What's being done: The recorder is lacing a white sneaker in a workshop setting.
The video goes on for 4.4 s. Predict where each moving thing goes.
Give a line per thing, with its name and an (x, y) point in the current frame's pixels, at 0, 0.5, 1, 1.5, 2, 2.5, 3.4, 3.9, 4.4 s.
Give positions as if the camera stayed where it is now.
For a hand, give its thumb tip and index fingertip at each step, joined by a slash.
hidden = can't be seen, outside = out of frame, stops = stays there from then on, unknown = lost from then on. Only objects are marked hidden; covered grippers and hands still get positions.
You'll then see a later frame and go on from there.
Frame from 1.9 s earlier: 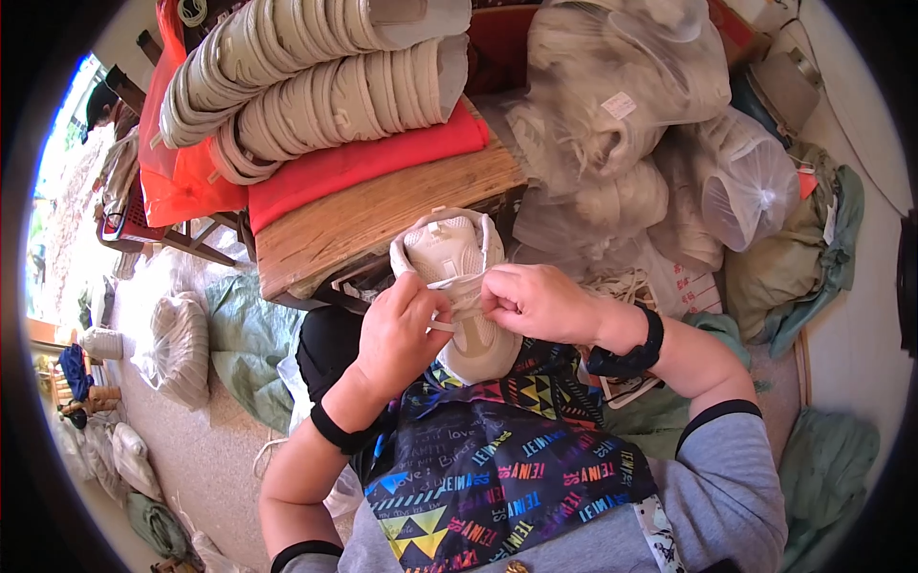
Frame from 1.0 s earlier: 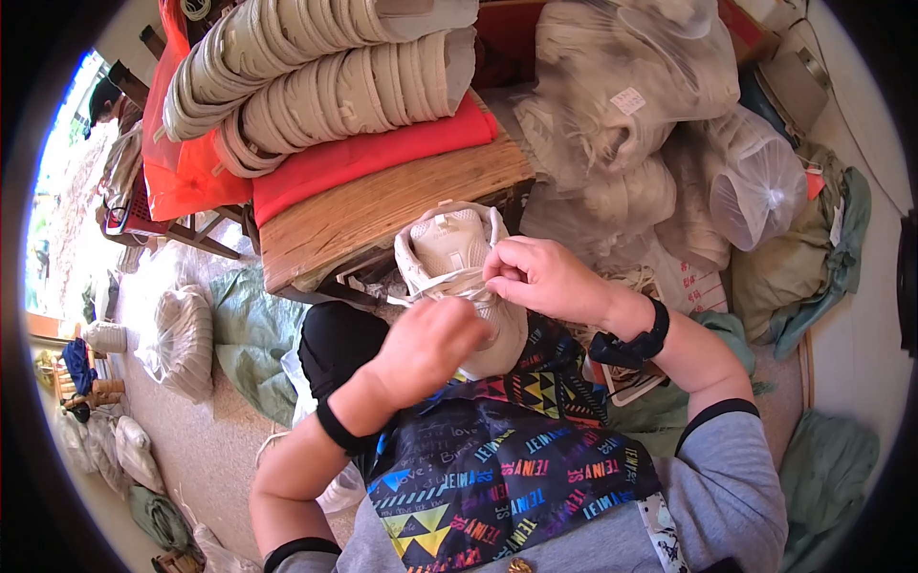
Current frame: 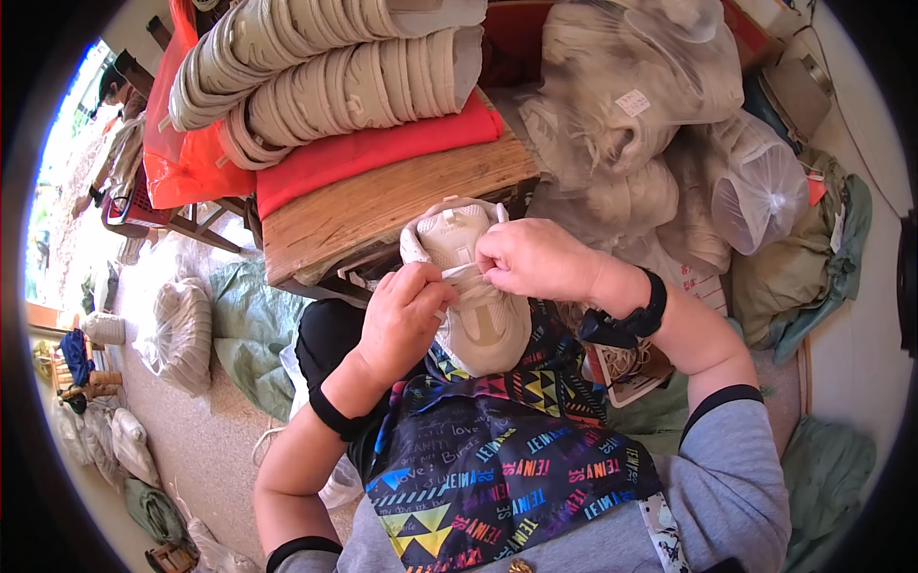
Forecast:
left hand: (440, 301)/(449, 297) (442, 290)/(437, 288) (255, 258)/(297, 266) (166, 285)/(172, 283) (304, 276)/(307, 262) (420, 283)/(415, 276) (434, 286)/(426, 284) (412, 278)/(425, 295) (423, 293)/(427, 305)
right hand: (493, 272)/(496, 268) (483, 283)/(496, 272) (590, 169)/(565, 161) (787, 141)/(781, 131) (548, 229)/(544, 231) (511, 260)/(518, 261) (502, 251)/(483, 237) (500, 268)/(509, 260) (472, 241)/(483, 239)

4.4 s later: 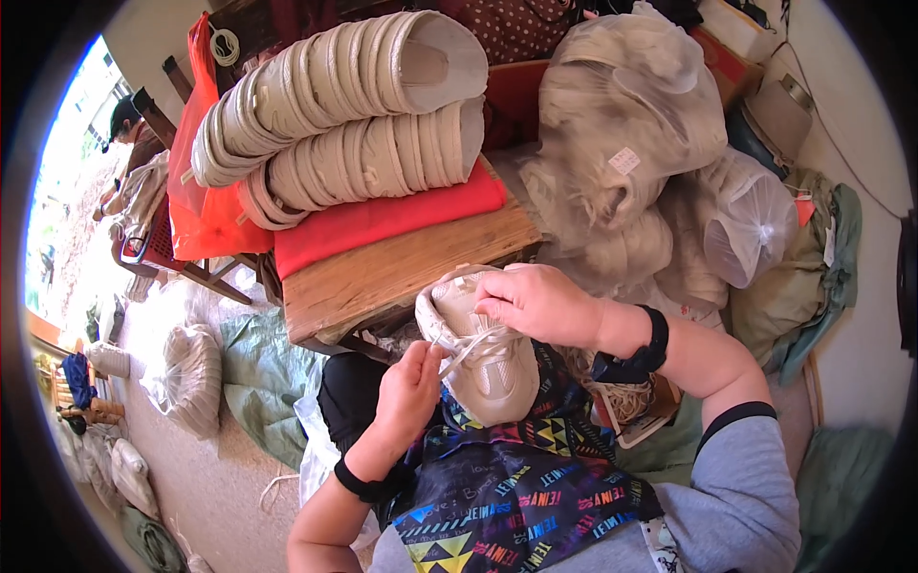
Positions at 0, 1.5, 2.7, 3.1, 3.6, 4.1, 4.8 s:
white sneaker: (479, 345) (477, 349) (480, 357) (492, 363) (485, 347) stops
left hand: (437, 353)/(441, 364) (457, 340)/(451, 339) (457, 343)/(452, 338) (452, 332)/(446, 317) (455, 338)/(456, 326) (468, 320)/(464, 319) (464, 323)/(457, 320)
right hand: (483, 306)/(492, 303) (474, 321)/(469, 304) (378, 291)/(379, 285) (390, 288)/(392, 279) (498, 326)/(501, 319) (499, 323)/(505, 314) (495, 330)/(501, 314)

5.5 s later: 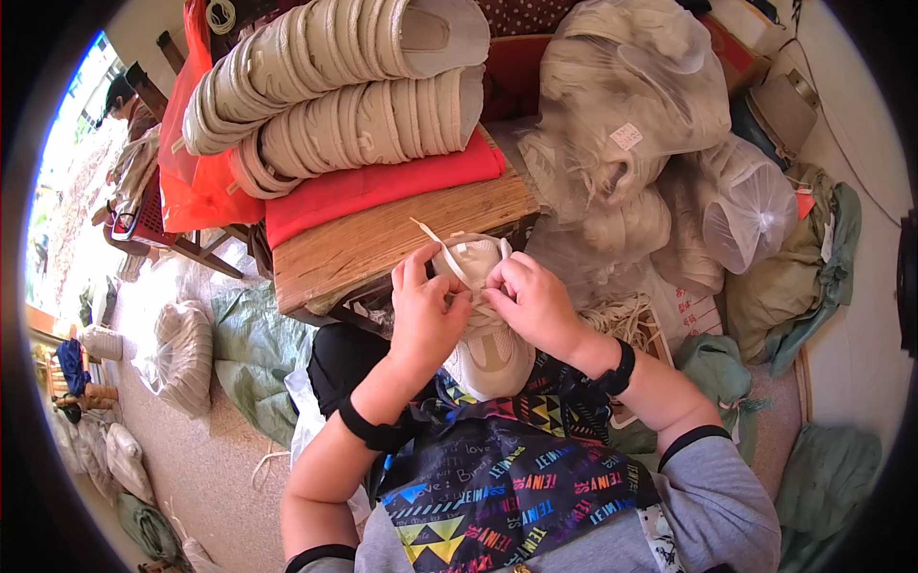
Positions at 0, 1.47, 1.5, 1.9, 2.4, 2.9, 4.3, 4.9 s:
left hand: (458, 296)/(453, 289) (446, 308)/(445, 303) (447, 311)/(446, 305) (447, 290)/(445, 278) (425, 295)/(420, 273) (374, 283)/(373, 276) (466, 310)/(454, 311) (441, 289)/(435, 277)
right hand: (490, 297)/(498, 286) (774, 181)/(777, 187) (781, 183)/(784, 189) (527, 287)/(538, 279) (518, 295)/(518, 287) (578, 308)/(570, 306) (496, 283)/(496, 273) (497, 282)/(497, 270)

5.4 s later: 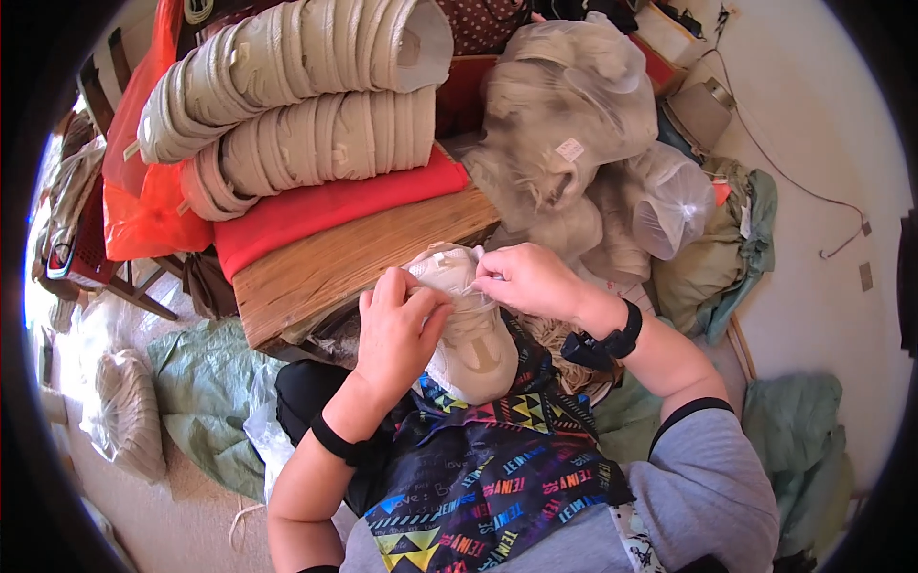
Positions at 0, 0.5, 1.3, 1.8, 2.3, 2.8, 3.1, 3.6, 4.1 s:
white shoelace: (462, 301) (463, 302) (479, 300) (457, 304) (455, 309) (451, 311) stops
left hand: (443, 311)/(437, 302) (448, 307)/(441, 304) (444, 301)/(435, 302) (424, 311)/(416, 293) (431, 316)/(422, 304) (428, 320)/(420, 311) (425, 321)/(415, 327) (410, 340)/(397, 345) (435, 323)/(458, 338)
right hand: (479, 284)/(487, 282) (479, 296)/(471, 278) (507, 308)/(521, 305) (490, 291)/(483, 275) (468, 305)/(465, 299) (469, 308)/(476, 297) (468, 287)/(474, 282) (470, 297)/(472, 299) (467, 298)/(462, 288)

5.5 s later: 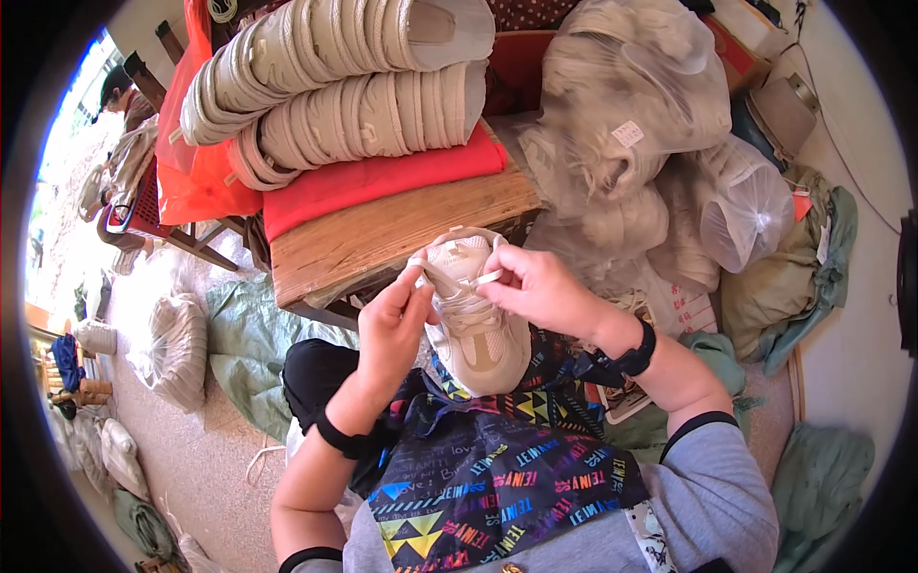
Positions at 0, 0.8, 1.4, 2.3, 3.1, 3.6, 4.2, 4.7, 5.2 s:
white shoelace: (466, 298) (469, 296) (469, 297) (473, 298) (476, 293) (477, 288) (430, 290) (467, 286) (470, 287)
left hand: (429, 291)/(426, 262) (210, 350)/(217, 340) (343, 296)/(359, 292) (426, 303)/(439, 321) (443, 300)/(441, 279) (487, 288)/(484, 282) (351, 217)/(376, 210) (313, 276)/(329, 264) (235, 284)/(239, 261)
right hand: (482, 288)/(492, 283) (673, 212)/(670, 205) (555, 252)/(547, 245) (514, 277)/(521, 275) (521, 275)/(513, 264) (479, 255)/(485, 253) (418, 271)/(411, 278) (579, 180)/(567, 185) (627, 170)/(617, 170)

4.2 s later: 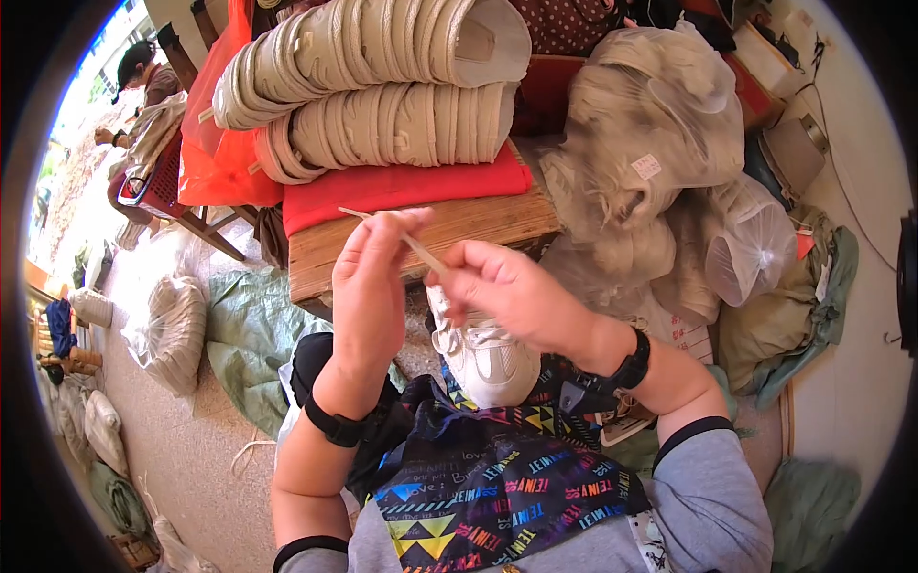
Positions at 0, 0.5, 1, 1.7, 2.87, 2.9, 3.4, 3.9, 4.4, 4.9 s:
white shoelace: (453, 298) (484, 299) (486, 299) (484, 302) (482, 306) (482, 306) (482, 309) (486, 307) (490, 312) (480, 300)
left hand: (384, 219)/(409, 215) (330, 274)/(347, 263) (248, 272)/(254, 249) (321, 276)/(331, 271) (419, 290)/(425, 295) (425, 291)/(429, 298) (433, 308)/(430, 314) (443, 305)/(445, 286) (502, 264)/(502, 260) (415, 220)/(431, 213)
right hand: (444, 279)/(435, 285) (597, 205)/(586, 210) (643, 200)/(633, 199) (634, 202)/(623, 203) (528, 288)/(532, 292) (526, 292)/(530, 295) (525, 292)/(529, 286) (522, 290)/(522, 269) (484, 221)/(492, 220) (491, 237)/(480, 243)

